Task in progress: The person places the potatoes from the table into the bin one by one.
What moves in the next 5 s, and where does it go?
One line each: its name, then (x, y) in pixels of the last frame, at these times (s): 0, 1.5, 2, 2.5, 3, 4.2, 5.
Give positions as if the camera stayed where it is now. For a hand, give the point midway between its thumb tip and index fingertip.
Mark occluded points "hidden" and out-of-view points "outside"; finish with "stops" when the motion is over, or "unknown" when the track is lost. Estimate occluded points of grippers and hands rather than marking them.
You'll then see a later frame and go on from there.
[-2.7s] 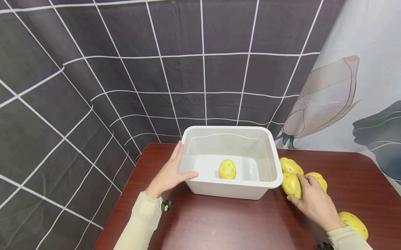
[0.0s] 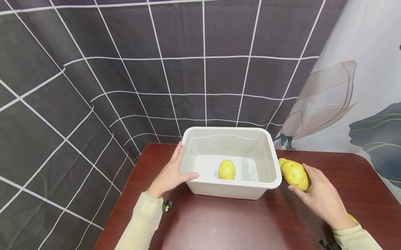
yellow potato: (295, 175) (297, 170) (296, 167) (296, 165) (296, 166) (290, 161) (284, 159)
right hand: (301, 177) (303, 171) (302, 169) (302, 167) (301, 169) (295, 164) (289, 162)

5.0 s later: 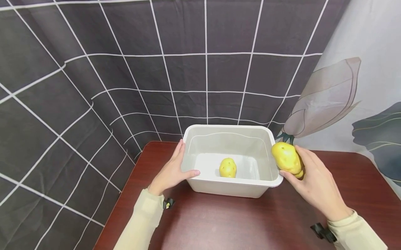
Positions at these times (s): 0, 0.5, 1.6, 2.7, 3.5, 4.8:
yellow potato: (286, 158) (281, 156) (273, 156) (262, 159) (255, 160) (252, 163)
right hand: (291, 161) (286, 159) (277, 158) (267, 161) (260, 162) (256, 164)

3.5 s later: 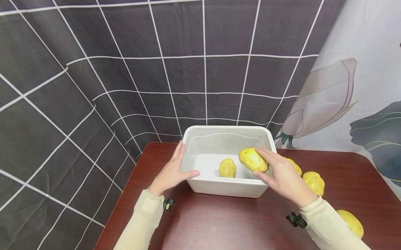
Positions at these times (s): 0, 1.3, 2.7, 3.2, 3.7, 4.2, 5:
yellow potato: (253, 160) (250, 163) (254, 178) stops
right hand: (258, 162) (255, 164) (254, 166) (264, 163) (271, 165) (283, 168) (297, 170)

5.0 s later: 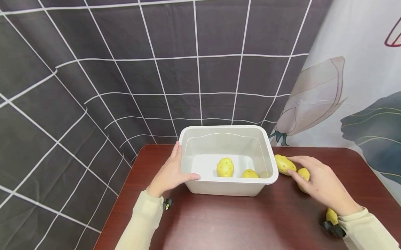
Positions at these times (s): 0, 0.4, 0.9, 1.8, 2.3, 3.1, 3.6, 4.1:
right hand: (291, 167) (300, 169) (308, 173) (316, 186) (322, 190) (328, 197) (331, 200) (336, 209)

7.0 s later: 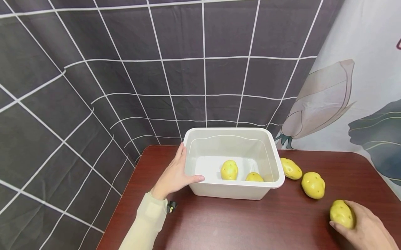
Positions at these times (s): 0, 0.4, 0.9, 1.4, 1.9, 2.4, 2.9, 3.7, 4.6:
yellow potato: (343, 216) (341, 212) (338, 208) (332, 203) (329, 198) (328, 193) (326, 190) (322, 185) (318, 181)
right hand: (342, 213) (341, 209) (339, 205) (334, 201) (331, 195) (329, 192) (328, 190) (324, 184) (320, 180)

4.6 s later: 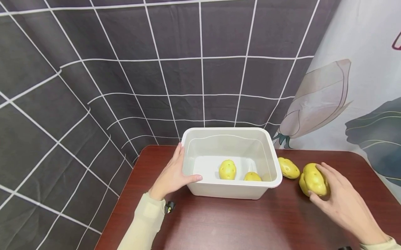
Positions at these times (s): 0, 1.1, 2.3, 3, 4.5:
yellow potato: (315, 180) (306, 173) (292, 165) (283, 160) (261, 160)
right hand: (318, 179) (307, 172) (293, 166) (285, 162) (260, 162)

